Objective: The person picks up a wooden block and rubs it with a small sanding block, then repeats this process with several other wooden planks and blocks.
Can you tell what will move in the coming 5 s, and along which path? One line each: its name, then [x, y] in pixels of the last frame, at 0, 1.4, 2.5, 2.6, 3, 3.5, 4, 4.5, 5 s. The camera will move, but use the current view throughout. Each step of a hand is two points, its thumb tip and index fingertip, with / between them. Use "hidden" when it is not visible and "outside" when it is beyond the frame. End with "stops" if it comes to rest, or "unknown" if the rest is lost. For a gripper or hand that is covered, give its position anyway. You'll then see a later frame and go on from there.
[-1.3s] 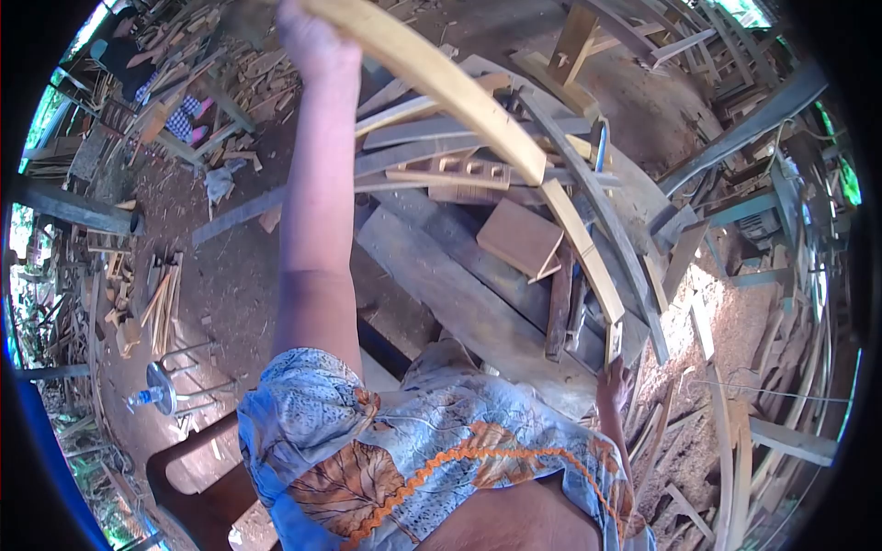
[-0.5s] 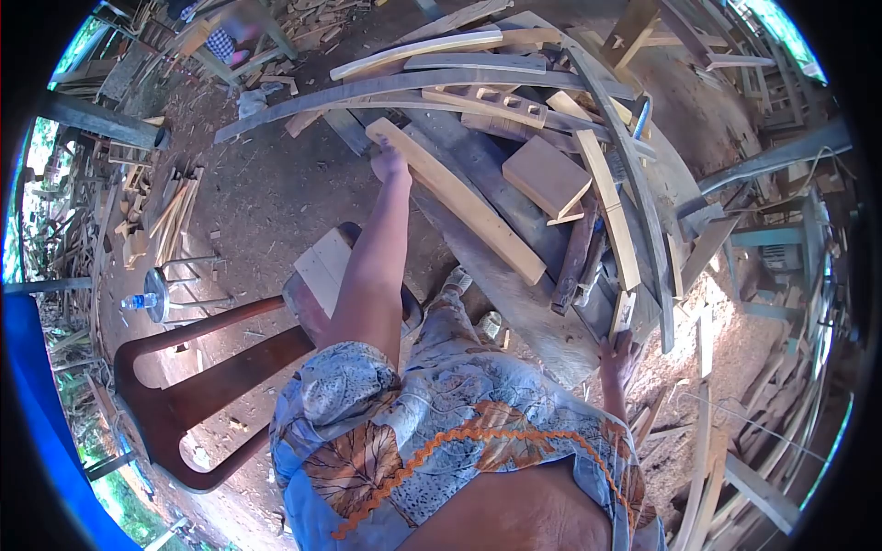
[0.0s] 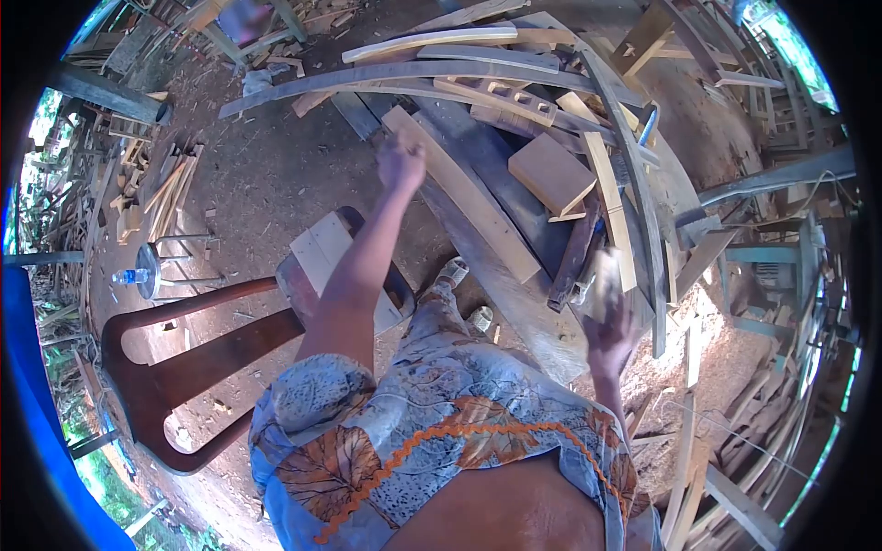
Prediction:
small dark sanding block (hand plane): [606, 287] [418, 144] [397, 122] [400, 124] [488, 229] [474, 212] [404, 131] [504, 254] [444, 173]
left hand: [421, 145]/[400, 129] [418, 129]/[418, 108] [395, 115]/[395, 92] [398, 119]/[398, 96] [491, 220]/[490, 195] [477, 209]/[479, 180] [402, 123]/[403, 102] [513, 247]/[512, 220] [440, 160]/[448, 138]
right hand: [588, 314]/[609, 293] [415, 151]/[426, 123] [391, 131]/[403, 105] [396, 134]/[407, 109] [488, 244]/[499, 211] [474, 227]/[483, 195] [400, 141]/[412, 115] [507, 269]/[519, 238] [442, 179]/[452, 149]

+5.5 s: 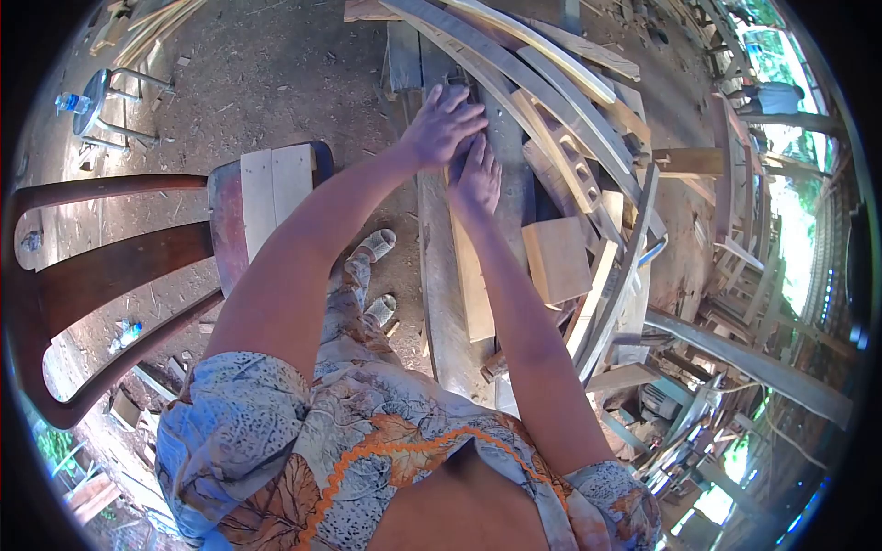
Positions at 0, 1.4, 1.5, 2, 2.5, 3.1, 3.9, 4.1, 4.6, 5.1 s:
small dark sanding block (hand plane): [460, 141] [459, 138] [468, 194] [477, 320] [458, 111] [477, 312] [456, 120] [460, 144] [476, 321] [445, 111]
left hand: [467, 139]/[484, 121] [466, 141]/[482, 119] [474, 187]/[492, 166] [489, 320]/[504, 294] [468, 114]/[482, 96] [485, 312]/[501, 287] [465, 120]/[479, 102] [472, 148]/[483, 132] [487, 322]/[498, 302] [453, 110]/[469, 89]
right hand: [452, 158]/[484, 135] [450, 157]/[480, 133] [459, 205]/[490, 181] [466, 326]/[500, 304] [451, 122]/[484, 100] [472, 320]/[500, 297] [446, 135]/[480, 109] [452, 166]/[484, 139] [469, 330]/[498, 310] [439, 122]/[470, 96]

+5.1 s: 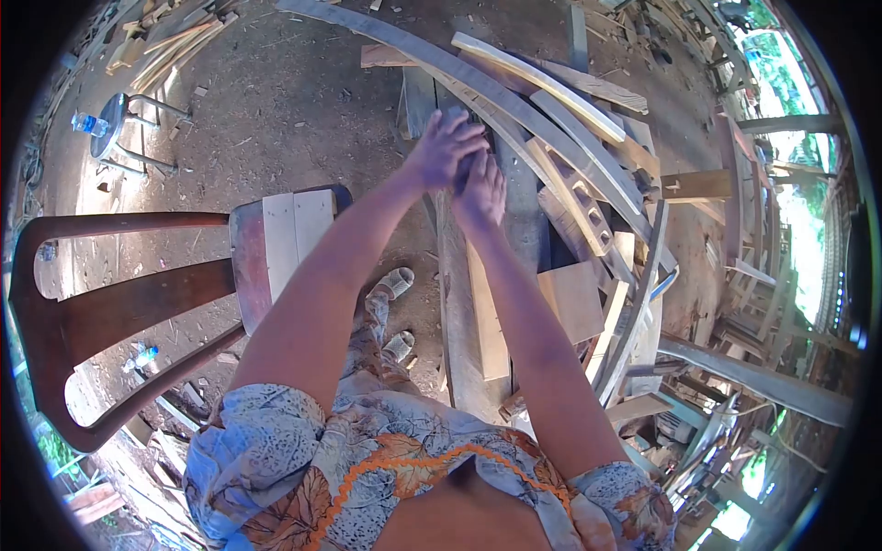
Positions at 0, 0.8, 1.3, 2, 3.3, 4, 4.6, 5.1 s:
small dark sanding block (hand plane): [463, 163] [492, 368] [476, 191] [487, 342] [483, 281] [490, 304] [479, 228] [489, 374]
left hand: [471, 161]/[486, 140] [500, 372]/[517, 351] [486, 195]/[503, 172] [492, 344]/[511, 319] [494, 281]/[511, 251] [492, 309]/[515, 282] [488, 233]/[501, 202] [498, 385]/[515, 356]
right hand: [457, 174]/[486, 148] [483, 379]/[511, 361] [474, 209]/[503, 179] [481, 352]/[510, 329] [479, 290]/[506, 263] [483, 317]/[514, 290] [475, 246]/[500, 214] [479, 386]/[509, 366]

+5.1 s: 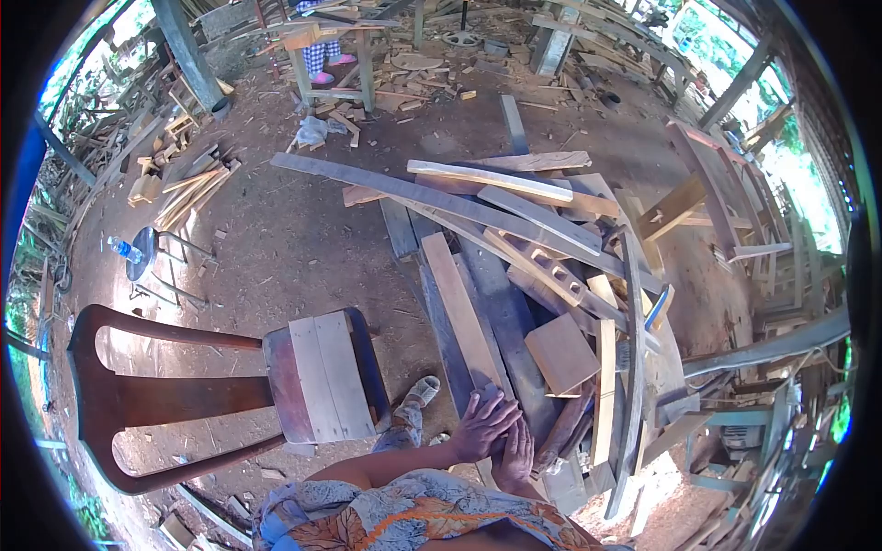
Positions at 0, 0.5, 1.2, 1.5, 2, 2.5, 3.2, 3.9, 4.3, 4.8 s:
small dark sanding block (hand plane): [499, 433] [450, 278] [497, 430] [500, 425] [445, 271] [485, 390] [447, 278] [495, 412] [486, 387] [449, 283]
left hand: [509, 440]/[518, 411] [455, 283]/[463, 258] [507, 437]/[514, 406] [506, 436]/[515, 405] [455, 274]/[460, 249] [493, 396]/[497, 364] [454, 286]/[463, 257] [507, 420]/[510, 387] [498, 389]/[504, 359] [459, 280]/[468, 257]
right hand: [495, 447]/[515, 421] [452, 298]/[466, 267] [494, 446]/[510, 417] [491, 438]/[509, 412] [446, 287]/[457, 256] [479, 403]/[494, 376] [445, 293]/[458, 263] [492, 421]/[505, 399] [483, 396]/[499, 370] [448, 293]/[465, 265]

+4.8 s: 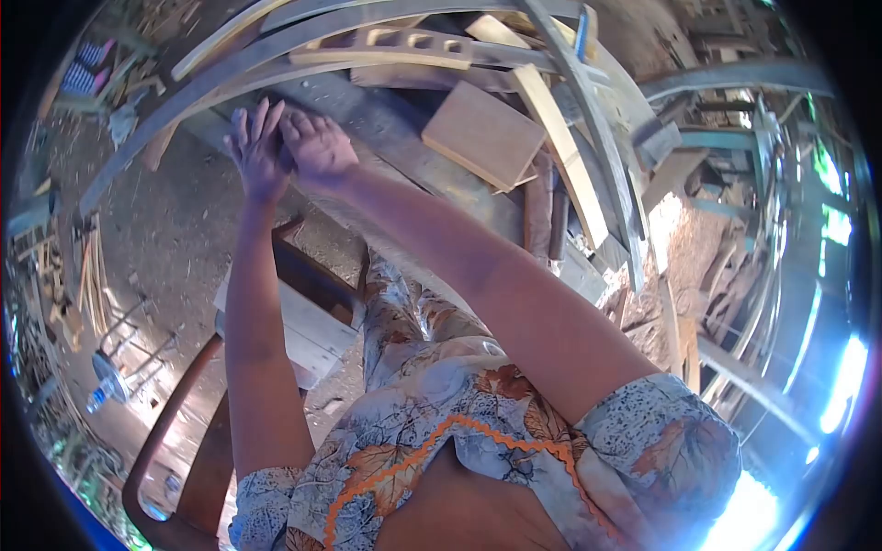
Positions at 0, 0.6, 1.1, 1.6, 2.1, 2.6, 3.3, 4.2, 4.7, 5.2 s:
small dark sanding block (hand plane): [285, 149] [456, 256] [293, 145] [402, 222] [420, 239] [289, 142] [412, 228] [407, 230] [405, 222] [410, 227]
left hand: [295, 135]/[286, 104] [464, 263]/[460, 219] [307, 138]/[301, 104] [409, 214]/[397, 172] [434, 230]/[421, 193] [305, 132]/[289, 100] [459, 279]/[448, 223] unknown
right hand: [292, 160]/[288, 115] [463, 280]/[467, 240] [305, 158]/[303, 115] [408, 225]/[400, 188] [437, 245]/[427, 209] [302, 149]/[290, 110] [436, 257]/[425, 224] [432, 261]/[426, 226] [432, 257]/[426, 221] [438, 257]/[429, 219]

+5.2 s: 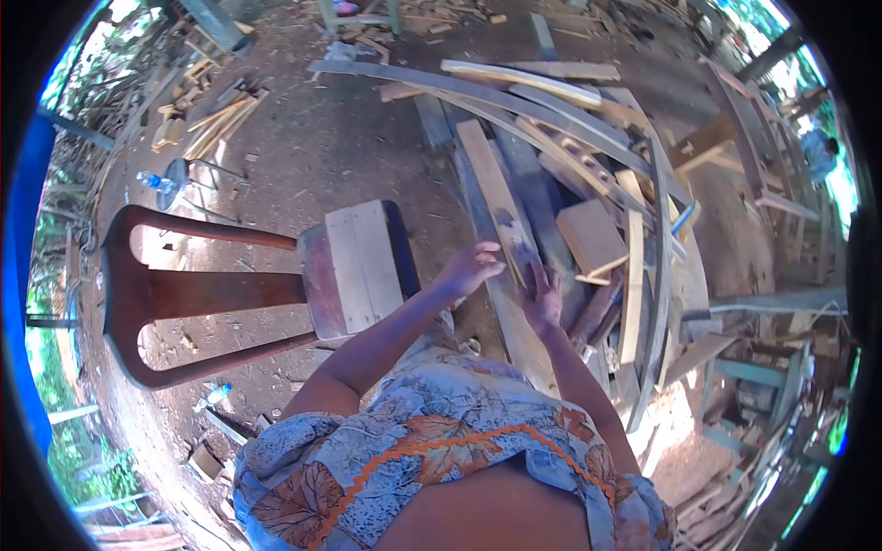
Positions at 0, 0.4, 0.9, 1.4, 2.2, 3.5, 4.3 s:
small dark sanding block (hand plane): [521, 258] [537, 255] [525, 267] [523, 270] [483, 165] [485, 164] [506, 221]
left hand: [504, 270]/[499, 248] [503, 256]/[499, 238] [535, 259]/[538, 232] [538, 270]/[540, 250] [492, 159]/[493, 143] [494, 159]/[497, 142] [515, 217]/[518, 197]
right hand: [523, 290]/[536, 260] [536, 275]/[540, 255] [520, 293]/[542, 257] [520, 291]/[543, 264] [482, 179]/[498, 156] [484, 178]/[500, 158] [502, 236]/[522, 211]

